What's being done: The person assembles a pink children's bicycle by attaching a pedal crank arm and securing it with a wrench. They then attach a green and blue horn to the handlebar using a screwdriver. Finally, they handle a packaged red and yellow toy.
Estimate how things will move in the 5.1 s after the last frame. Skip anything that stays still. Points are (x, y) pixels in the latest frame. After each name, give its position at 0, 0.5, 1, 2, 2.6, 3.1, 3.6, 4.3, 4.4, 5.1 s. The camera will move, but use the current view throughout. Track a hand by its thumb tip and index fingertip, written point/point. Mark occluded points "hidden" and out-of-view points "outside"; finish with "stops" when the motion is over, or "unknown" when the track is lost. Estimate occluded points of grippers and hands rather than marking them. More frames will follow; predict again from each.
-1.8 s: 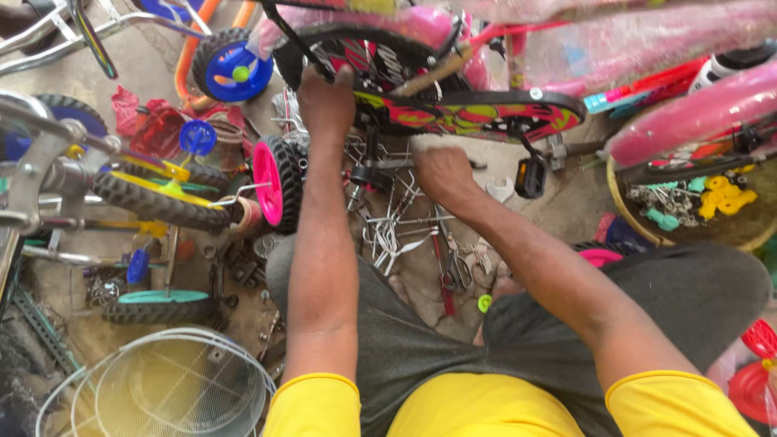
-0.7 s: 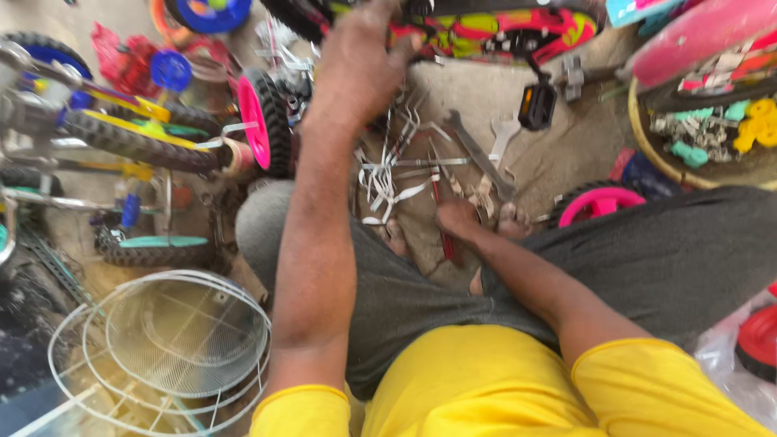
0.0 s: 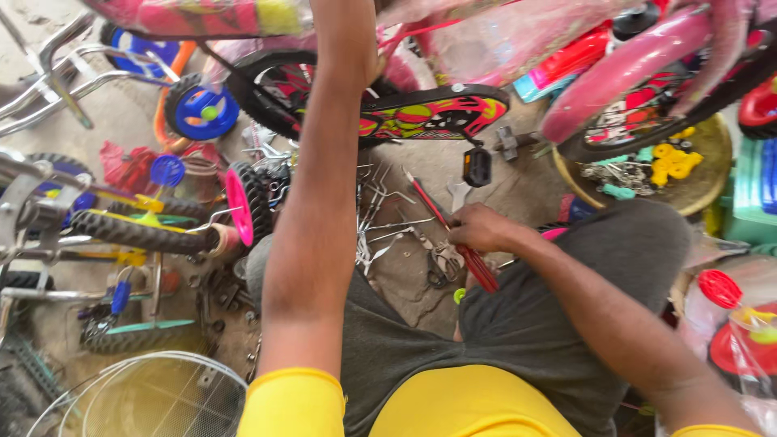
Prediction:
long red screwdriver: (452, 232) (437, 200) (427, 196) (477, 172) (477, 172) (477, 172) (477, 172) (477, 172) (477, 172) (493, 166)
green and blue bulb horn: hidden hidden outside (431, 172) (444, 147) (445, 117) (501, 122) (443, 164) (443, 167) (427, 164)
small clear plastic bag: hidden hidden outside (450, 139) (476, 111) (474, 89) (386, 120) (406, 101) stops
left hand: outside outside outside (431, 195)/(413, 170) (435, 165)/(419, 137) (372, 122)/(375, 114) (310, 124)/(284, 109) (453, 162)/(453, 164) (454, 164)/(453, 159) (441, 148)/(437, 141)
right hand: (455, 240)/(460, 244) (437, 204)/(434, 201) (436, 211)/(432, 211) (444, 169)/(439, 146) (481, 126)/(483, 106) (498, 106)/(487, 98) (571, 97)/(556, 101) (490, 141)/(474, 146) (480, 146)/(467, 150) (435, 241)/(431, 235)

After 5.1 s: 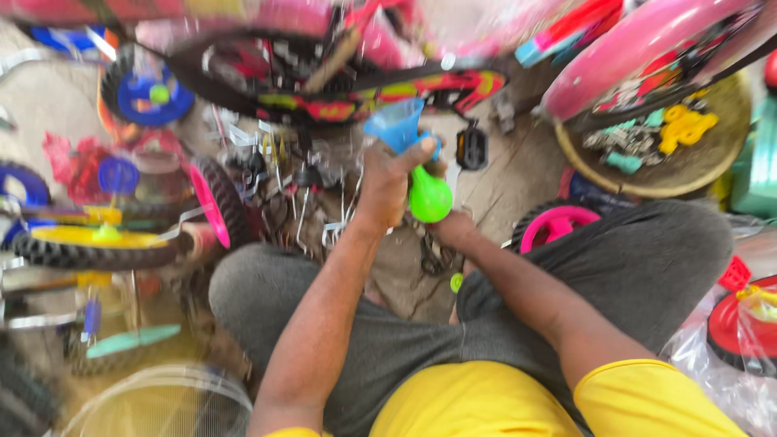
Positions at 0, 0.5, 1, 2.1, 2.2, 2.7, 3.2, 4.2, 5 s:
long red screwdriver: (485, 212) (496, 196) (567, 214) (560, 227) (561, 225) (559, 225) (562, 232) (550, 192) (489, 191)
green and blue bulb horn: (415, 164) (401, 136) (410, 158) (415, 169) (416, 168) (418, 174) (423, 177) (421, 172) (419, 166)
left hand: (429, 145)/(425, 135) (412, 118)/(416, 104) (426, 155)/(435, 129) (440, 164)/(445, 145) (440, 160)/(445, 142) (435, 162)/(447, 147) (446, 173)/(449, 157) (445, 165)/(444, 153) (442, 153)/(439, 147)
right hand: (435, 227)/(430, 220) (487, 211)/(483, 177) (599, 258)/(608, 208) (605, 268)/(602, 222) (603, 270)/(605, 226) (603, 270)/(606, 226) (620, 255)/(601, 241) (597, 220)/(586, 171) (497, 207)/(485, 198)

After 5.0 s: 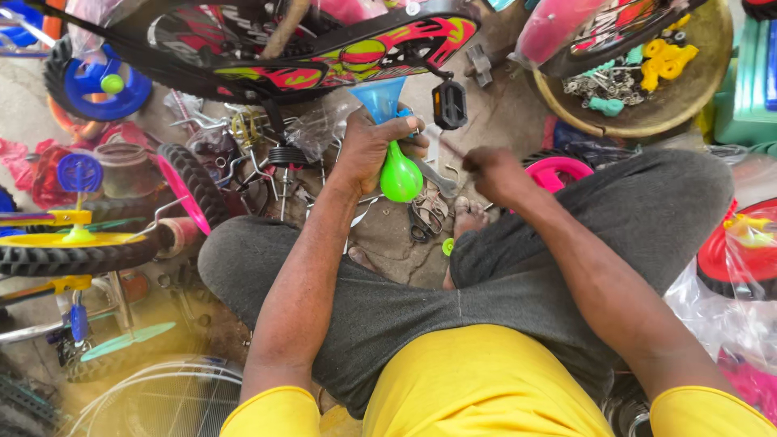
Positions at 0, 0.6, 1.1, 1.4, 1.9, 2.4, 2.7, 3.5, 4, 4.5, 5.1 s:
green and blue bulb horn: (392, 141) (418, 147) (420, 148) (419, 148) (426, 160) (428, 159) (423, 157) (426, 165) (430, 164) (427, 156) (429, 171)
left hand: (414, 124)/(411, 119) (432, 113)/(434, 123) (435, 118)/(436, 119) (434, 121)/(435, 122) (442, 128)/(446, 138) (449, 151)/(447, 133) (442, 140)/(440, 130) (444, 153)/(444, 139) (447, 150)/(449, 138) (447, 149)/(444, 129) (447, 156)/(446, 150)
right hand: (479, 175)/(467, 167) (445, 140)/(441, 141) (447, 140)/(445, 145) (476, 130)/(474, 120) (454, 155)/(459, 144) (464, 137)/(460, 139) (454, 153)/(453, 142) (480, 129)/(480, 130) (458, 150)/(463, 136) (462, 158)/(456, 159) (459, 160)/(459, 155)

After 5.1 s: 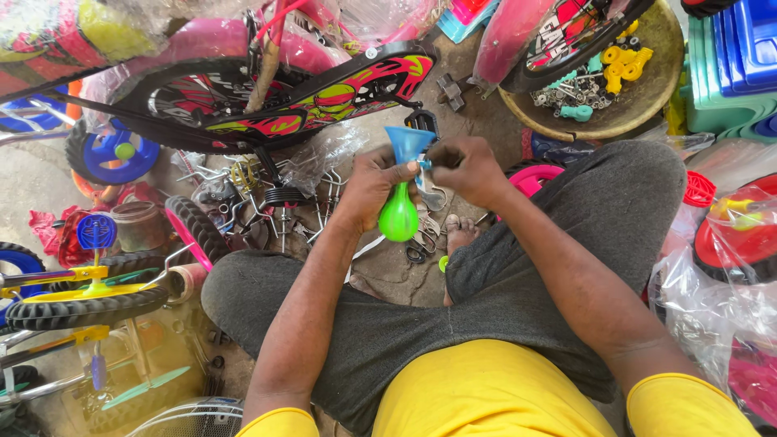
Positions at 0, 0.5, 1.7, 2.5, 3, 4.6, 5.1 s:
green and blue bulb horn: (403, 182) (402, 179) (414, 170) outside outside outside outside
left hand: (417, 166)/(416, 161) (419, 172)/(416, 155) (432, 158)/(436, 141) outside unknown
right hand: (430, 169)/(430, 164) (431, 154)/(428, 167) (449, 172)/(451, 154) outside outside outside unknown

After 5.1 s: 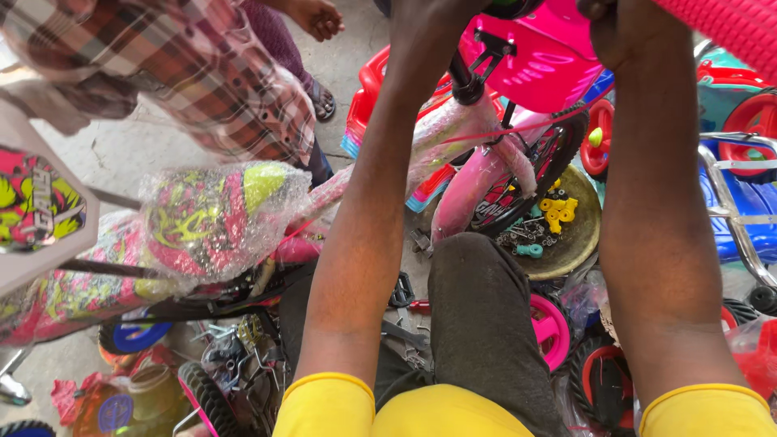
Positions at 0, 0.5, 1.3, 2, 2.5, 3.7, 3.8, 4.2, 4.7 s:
green and blue bulb horn: (501, 1) (473, 8) (442, 23) (438, 27) (452, 33) (464, 45) (470, 50) (447, 34) (448, 34)

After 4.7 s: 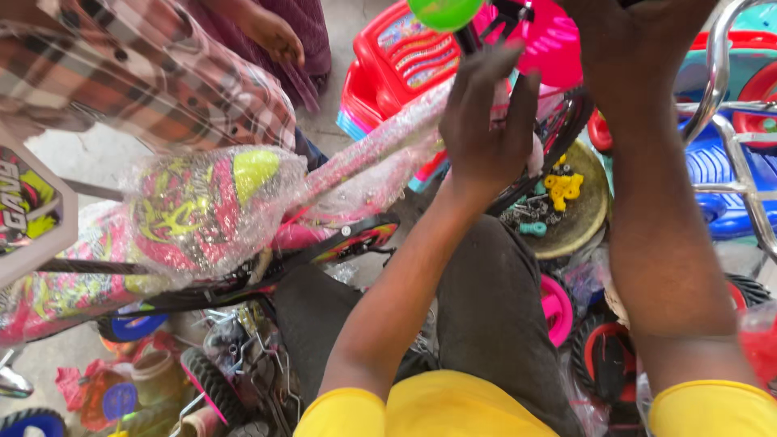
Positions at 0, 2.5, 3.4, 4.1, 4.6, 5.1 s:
left hand: (524, 78)/(504, 53) outside (528, 27)/outside (549, 43)/outside (554, 39)/outside unknown

